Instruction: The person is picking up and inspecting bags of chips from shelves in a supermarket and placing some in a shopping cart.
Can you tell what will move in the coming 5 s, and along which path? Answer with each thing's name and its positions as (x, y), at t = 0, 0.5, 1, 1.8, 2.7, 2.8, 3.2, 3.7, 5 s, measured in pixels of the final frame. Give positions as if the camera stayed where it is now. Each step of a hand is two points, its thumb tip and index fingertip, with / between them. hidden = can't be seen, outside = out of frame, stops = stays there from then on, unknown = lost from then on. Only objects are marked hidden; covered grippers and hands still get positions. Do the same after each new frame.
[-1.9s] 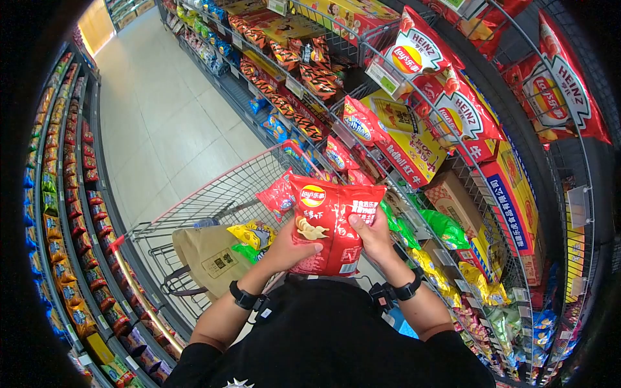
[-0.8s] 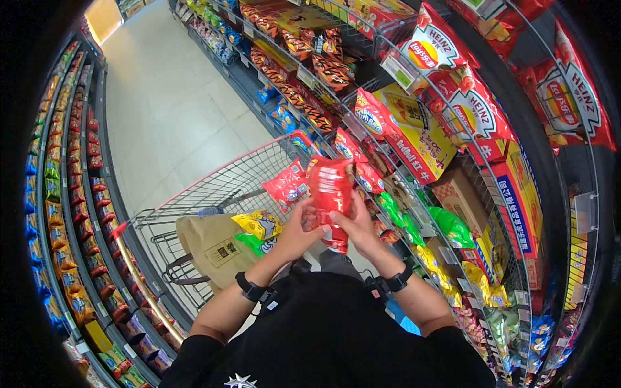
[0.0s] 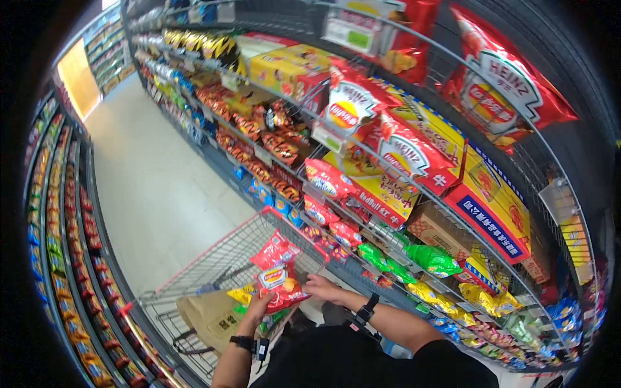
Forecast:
red Lay's Heinz chip bag: (412, 155) (412, 155) (412, 155) (373, 250) (446, 342) (452, 341) (452, 331) (430, 339) (262, 266)
left hand: (273, 292)/(273, 290) (315, 240)/(309, 229) (395, 138)/(385, 109) (375, 267)/(351, 213) (465, 341)/(462, 327) (469, 340)/(468, 324) (465, 358)/(468, 332) (446, 343)/(439, 331) (265, 270)/(269, 272)
right hand: (303, 288)/(307, 278) (415, 217)/(414, 190) (448, 183)/(467, 149) (395, 284)/(429, 241) (473, 349)/(473, 335) (476, 346)/(476, 335) (475, 353)/(478, 337) (466, 348)/(455, 339) (366, 305)/(364, 297)

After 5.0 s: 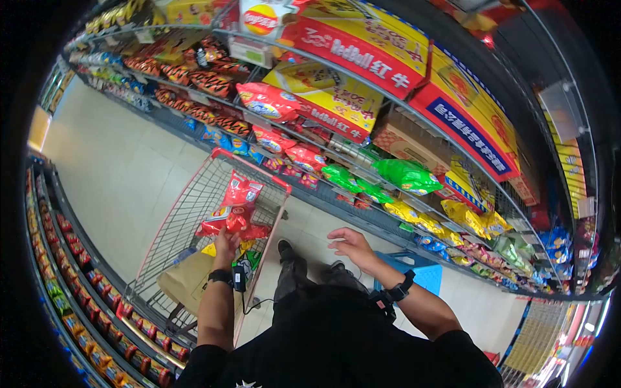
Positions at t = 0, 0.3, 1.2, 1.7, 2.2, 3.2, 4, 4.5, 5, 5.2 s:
yellow Bugles snack bag: (466, 217) (466, 217) hidden hidden (456, 204) (406, 251) (404, 264) (352, 230) (303, 213) (267, 212)
left hand: (226, 226)/(231, 226) (297, 204)/(301, 201) unknown
right hand: (334, 244)/(331, 235) (397, 238)/(396, 228) unknown

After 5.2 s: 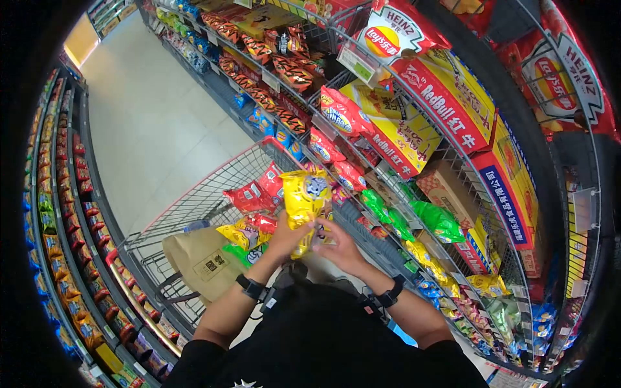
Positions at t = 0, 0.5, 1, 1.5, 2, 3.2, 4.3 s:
yellow Bugles snack bag: (306, 207) (257, 203) (269, 213) stops
green Bugles snack bag: (438, 222) (438, 222) (438, 222) (452, 215) (464, 237) (361, 282) (456, 301)
left hand: (312, 224)/(301, 210) (256, 204)/(261, 205) (335, 223)/(337, 219) (436, 236)/(438, 228) (455, 260)/(461, 229) (352, 296)/(341, 261) (423, 304)/(420, 288)
right hand: (317, 248)/(321, 221) (395, 237)/(395, 226) (474, 235)/(486, 227) (484, 236)/(486, 236) (499, 256)/(499, 256) (380, 285)/(374, 263) (446, 291)/(444, 276)

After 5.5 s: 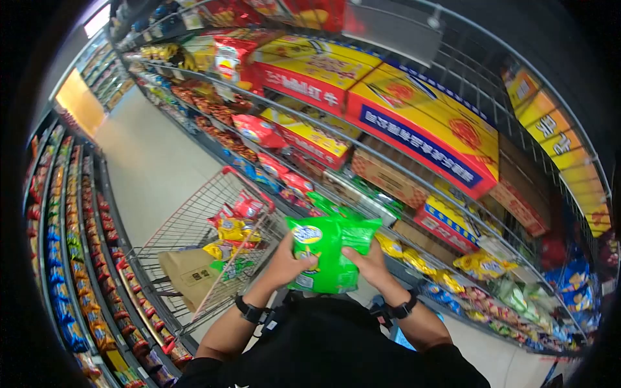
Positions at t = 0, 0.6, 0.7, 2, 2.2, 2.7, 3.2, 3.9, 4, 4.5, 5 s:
green Bugles snack bag: (328, 253) (333, 248) (333, 249) (222, 243) (194, 237) (209, 232) stops
green Bugles snack bag: hidden hidden hidden (359, 221) (359, 221) (359, 221) (359, 221) (359, 221) (359, 221) (374, 195) (347, 243)
left hand: (317, 259)/(308, 230) (320, 226)/(326, 229) (321, 226)/(326, 229) (206, 247)/(209, 244) (189, 243)/(188, 239) (219, 224)/(216, 215) (313, 212)/(317, 206) (356, 188)/(357, 184) (362, 187)/(364, 184) (351, 187)/(354, 178) (342, 250)/(355, 221)
right hand: (343, 250)/(350, 231) (354, 245)/(342, 246) (354, 244)/(342, 246) (203, 259)/(201, 250) (146, 234)/(145, 226) (187, 214)/(185, 208) (352, 239)/(352, 235) (378, 198)/(382, 196) (377, 199)/(380, 198) (384, 210)/(384, 205) (384, 257)/(381, 255)

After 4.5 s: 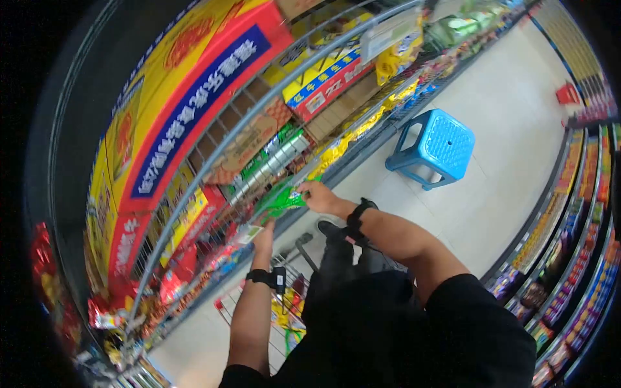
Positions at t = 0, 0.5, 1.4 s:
green Bugles snack bag: (287, 200) (335, 277) (305, 343)
left hand: (273, 220)/(263, 212) (342, 288)/(310, 259) (304, 368)/(287, 351)
right hand: (307, 197)/(301, 193) (367, 263)/(362, 261) (303, 363)/(299, 346)

